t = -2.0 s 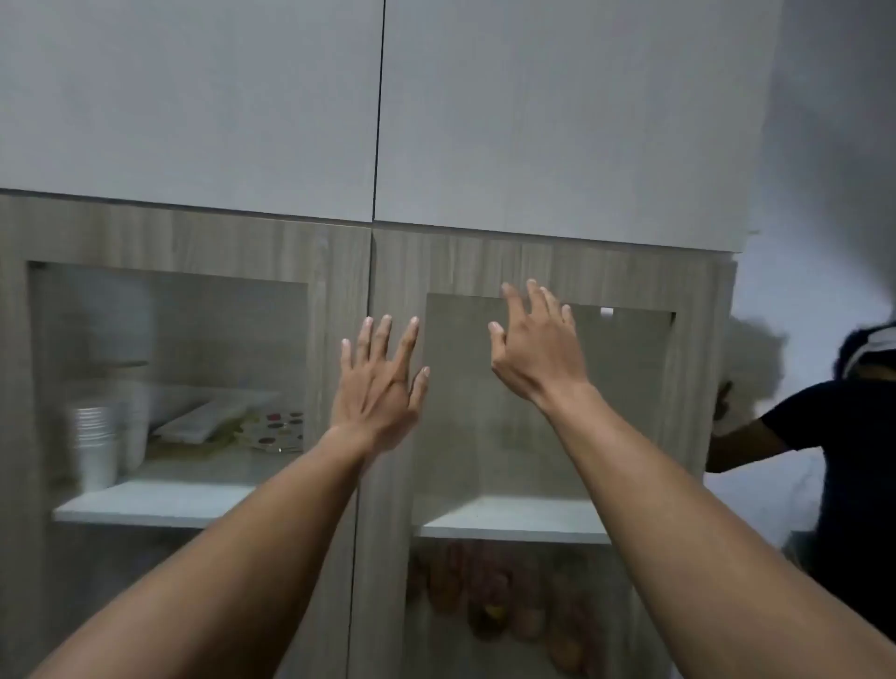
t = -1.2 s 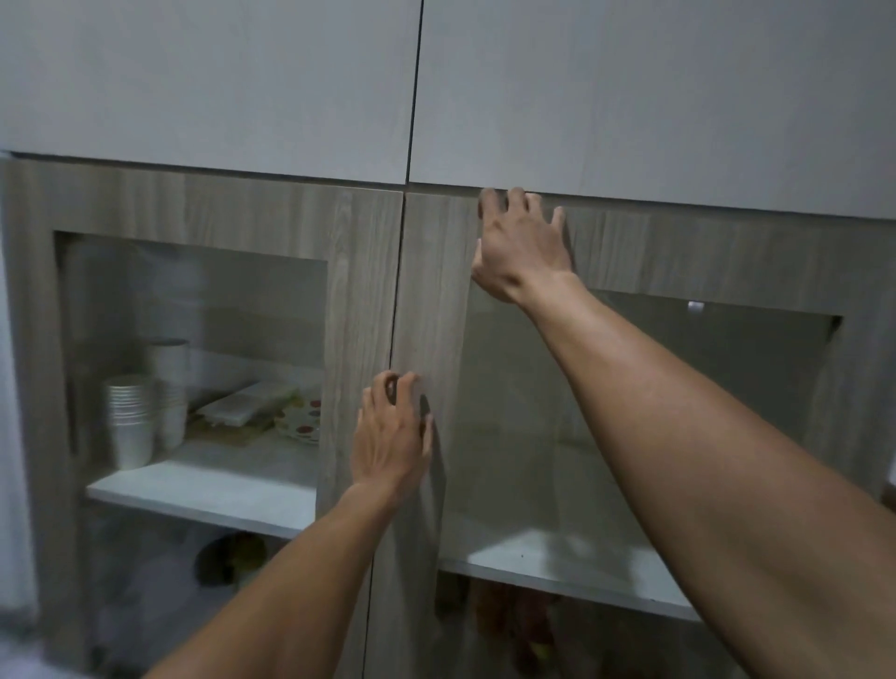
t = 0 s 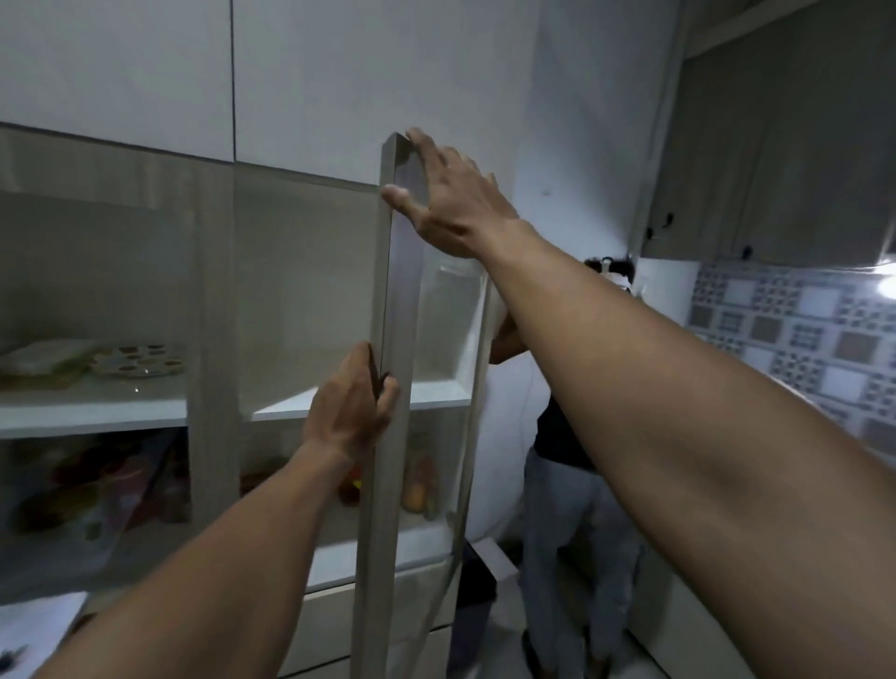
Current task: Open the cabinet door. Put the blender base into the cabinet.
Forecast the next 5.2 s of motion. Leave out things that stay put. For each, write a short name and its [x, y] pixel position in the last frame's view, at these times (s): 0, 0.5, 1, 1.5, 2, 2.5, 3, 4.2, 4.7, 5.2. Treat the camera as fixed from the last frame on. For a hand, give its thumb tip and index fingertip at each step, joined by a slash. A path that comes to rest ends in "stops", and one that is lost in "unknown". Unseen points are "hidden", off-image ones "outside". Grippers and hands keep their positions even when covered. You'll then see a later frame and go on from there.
wood-framed glass cabinet door: [427, 455] [510, 465] [558, 452] [560, 439] [556, 431] [563, 398] stops
left hand: [388, 373]/[372, 368] [604, 415]/[572, 360] [745, 415]/[701, 342] [776, 414]/[731, 342] [790, 412]/[747, 341] [684, 369]/[645, 326] [412, 375]/[383, 335] outside outside outside
right hand: [389, 185]/[415, 127] [616, 224]/[617, 169] [774, 264]/[779, 192] [809, 272]/[813, 210] [829, 284]/[829, 224] [714, 295]/[712, 253] [450, 334]/[454, 293] outside outside outside

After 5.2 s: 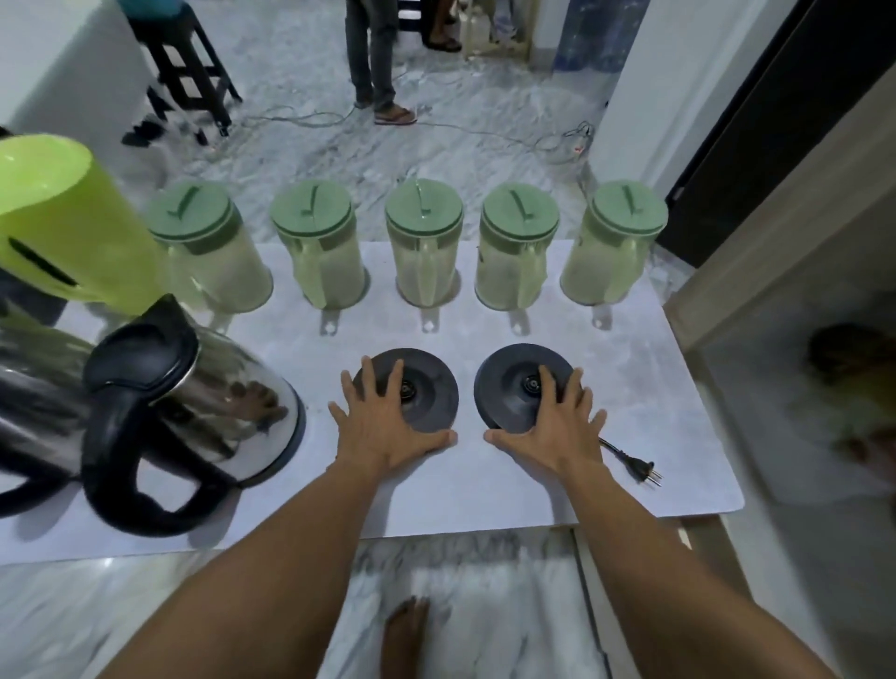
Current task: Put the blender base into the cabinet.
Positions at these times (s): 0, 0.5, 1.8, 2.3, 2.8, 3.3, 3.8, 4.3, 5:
round black kettle base: [407, 392] [408, 394] [550, 396] hidden hidden hidden hidden hidden hidden
round black kettle base with loose plug: [526, 388] [528, 380] outside hidden hidden hidden hidden hidden hidden
left hand: [457, 434]/[395, 358] [446, 440]/[402, 376] [605, 611]/[530, 365] unknown
right hand: [486, 430]/[547, 369] [494, 427]/[543, 368] outside unknown

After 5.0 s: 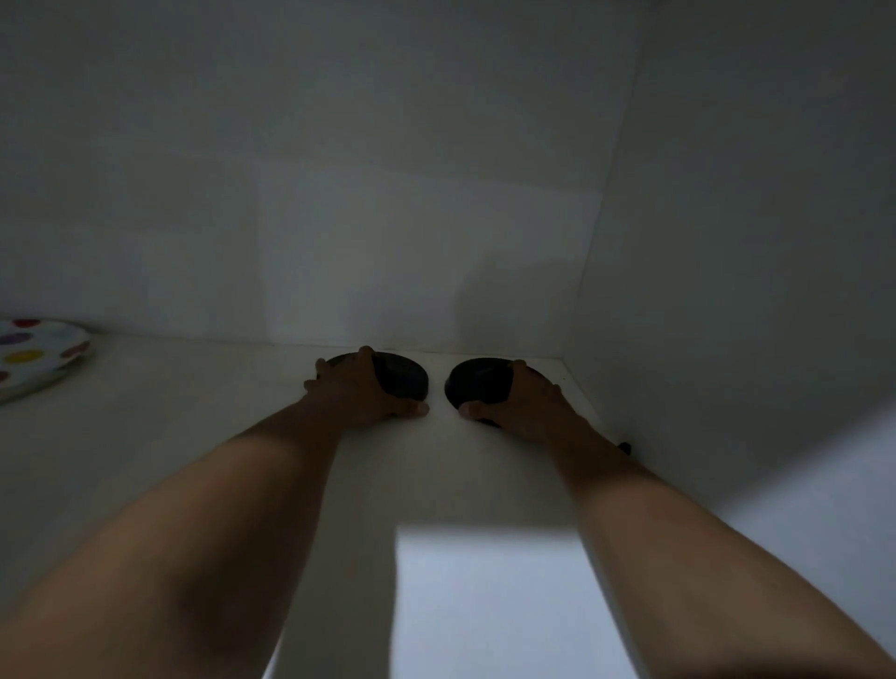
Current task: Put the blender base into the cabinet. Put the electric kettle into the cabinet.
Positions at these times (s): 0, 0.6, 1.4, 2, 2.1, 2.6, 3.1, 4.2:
round black kettle base: [377, 381] [380, 380] [375, 404] stops
round black kettle base with loose plug: [496, 388] [499, 390] [498, 426] stops
left hand: [434, 408]/[370, 366] [429, 393]/[375, 328] outside unknown
right hand: [455, 408]/[493, 378] [485, 370]/[534, 352] [261, 600]/[467, 372] unknown

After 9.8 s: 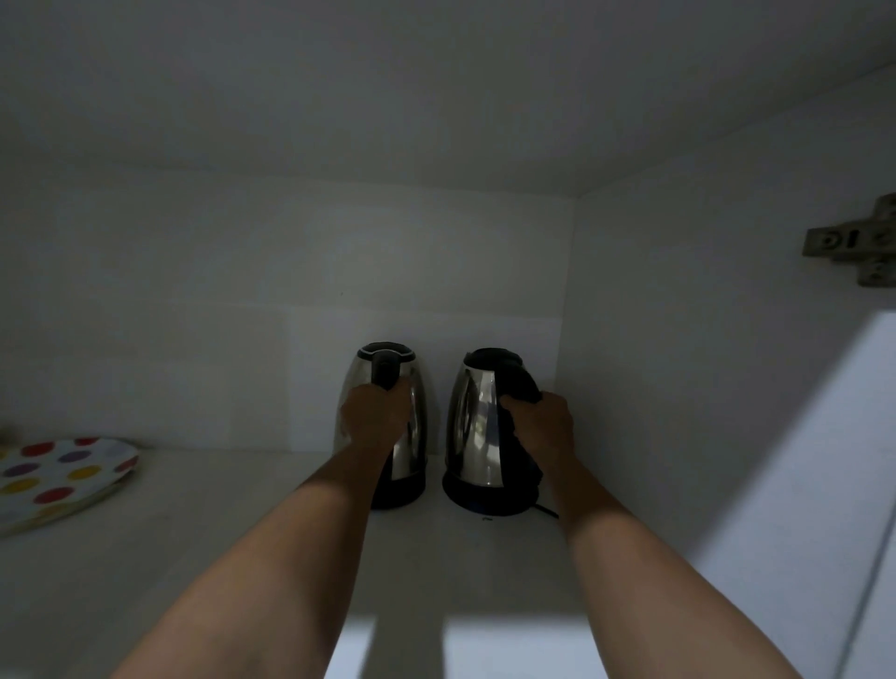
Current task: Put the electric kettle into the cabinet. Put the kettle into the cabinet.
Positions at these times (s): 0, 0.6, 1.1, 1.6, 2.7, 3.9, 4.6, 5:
steel kettle with silver-rimmed lid: [384, 423] [383, 422] [401, 407] stops
steel kettle with black lid: [491, 427] [495, 427] [486, 492] stops
left hand: [404, 376]/[398, 406] [427, 372]/[413, 401] [398, 406]/[370, 383] [160, 516]/[166, 429] unknown
right hand: [502, 400]/[509, 410] [504, 398]/[540, 407] [511, 408]/[541, 366] [358, 504]/[421, 413] unknown

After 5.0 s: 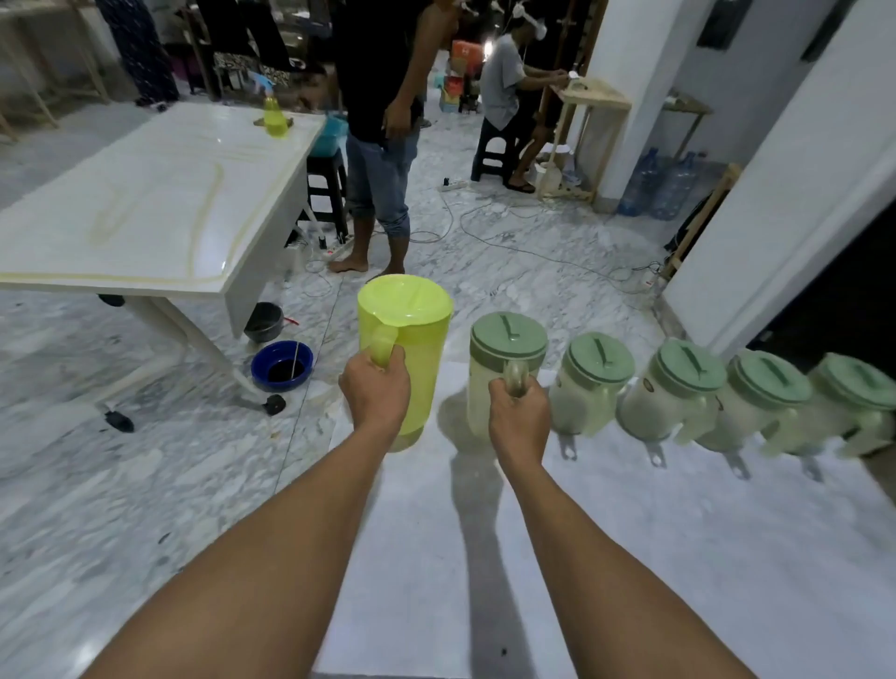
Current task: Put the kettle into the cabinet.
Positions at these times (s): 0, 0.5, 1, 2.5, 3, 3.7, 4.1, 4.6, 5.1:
tall lime-green pitcher: [403, 357] [463, 299] [810, 364] hidden hidden hidden hidden hidden hidden
small clear pitcher with green lid: [505, 372] [621, 366] outside hidden hidden hidden hidden hidden hidden
left hand: [394, 346]/[397, 372] [455, 265]/[441, 303] outside/[893, 351] unknown
right hand: [499, 384]/[502, 398] [627, 360]/[628, 387] outside unknown

